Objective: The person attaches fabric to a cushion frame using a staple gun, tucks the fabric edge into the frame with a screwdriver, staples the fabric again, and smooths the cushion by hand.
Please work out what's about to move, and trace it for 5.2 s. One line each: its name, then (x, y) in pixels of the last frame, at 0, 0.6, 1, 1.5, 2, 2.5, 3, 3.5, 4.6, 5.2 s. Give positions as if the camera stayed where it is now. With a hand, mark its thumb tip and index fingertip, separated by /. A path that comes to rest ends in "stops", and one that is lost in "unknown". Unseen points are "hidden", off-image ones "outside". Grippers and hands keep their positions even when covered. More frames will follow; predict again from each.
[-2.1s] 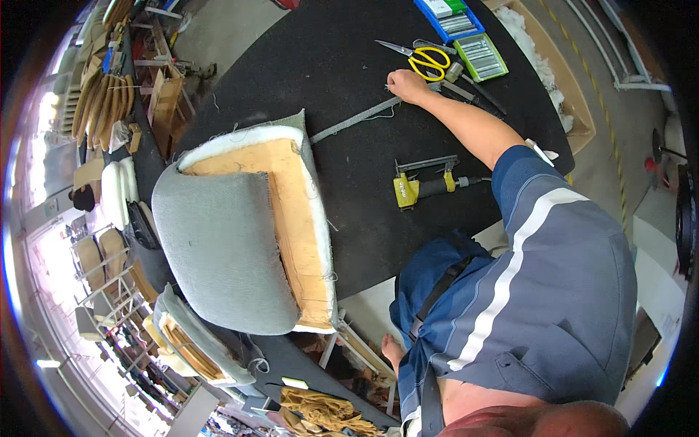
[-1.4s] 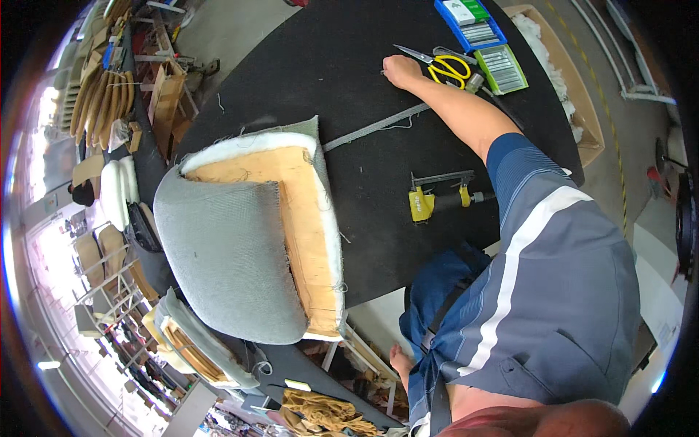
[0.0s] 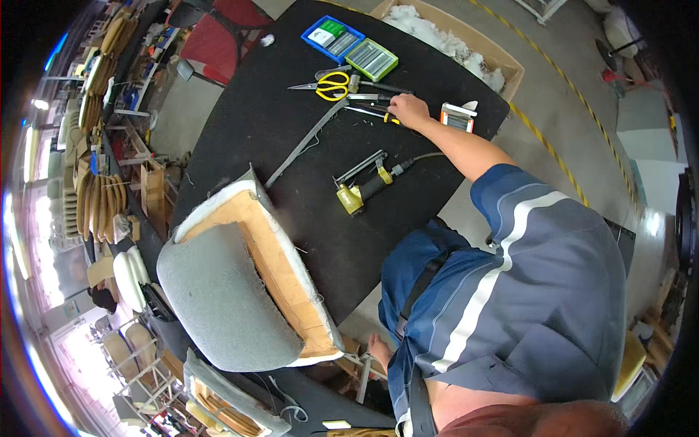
yellow and black screwdriver: (379, 115) (397, 98) (412, 109) (431, 90) (468, 68) (434, 82) (397, 99) (361, 117) stops
left hand: (376, 333)/(372, 330) (388, 332)/(386, 329) (369, 324)/(367, 321) (371, 326)/(369, 323) (373, 323)/(368, 319) (396, 317)/(393, 316) (446, 301)/(444, 297) (436, 316)/(437, 313) (275, 356)/(270, 363) (287, 348)/(289, 349)
right hand: (395, 108)/(396, 104) (414, 109)/(411, 99) (425, 123)/(422, 111) (437, 104)/(437, 94) (467, 53)/(470, 50) (359, 116)/(351, 103) (359, 223)/(353, 223) (365, 214)/(363, 214) (233, 270)/(216, 266) (233, 364)/(230, 374)

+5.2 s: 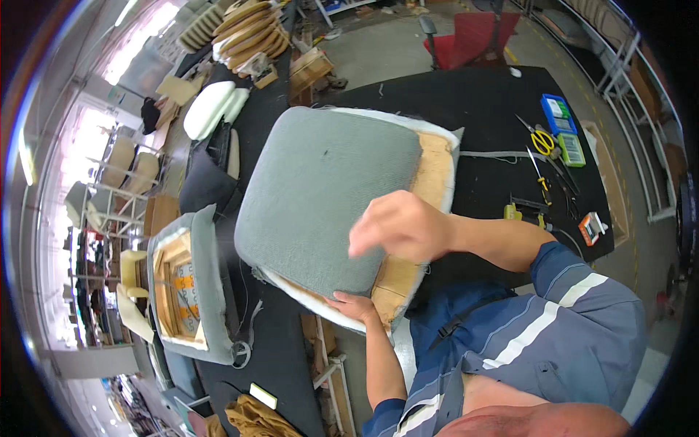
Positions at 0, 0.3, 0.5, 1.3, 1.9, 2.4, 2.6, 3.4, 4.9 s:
left hand: (335, 292)/(325, 296) (329, 294)/(321, 298) (327, 297)/(319, 300) (330, 295)/(320, 297) (330, 298)/(320, 300) (327, 295)/(319, 298) (327, 292)/(319, 295) (325, 291)/(315, 293) (320, 301)/(310, 300)
right hand: (384, 242)/(365, 251) (538, 388)/(501, 380) (562, 374)/(526, 369) (509, 366)/(483, 349) (505, 345)/(496, 351) (527, 346)/(499, 340) (479, 339)/(466, 329) (441, 323)/(429, 315) (474, 240)/(467, 241)

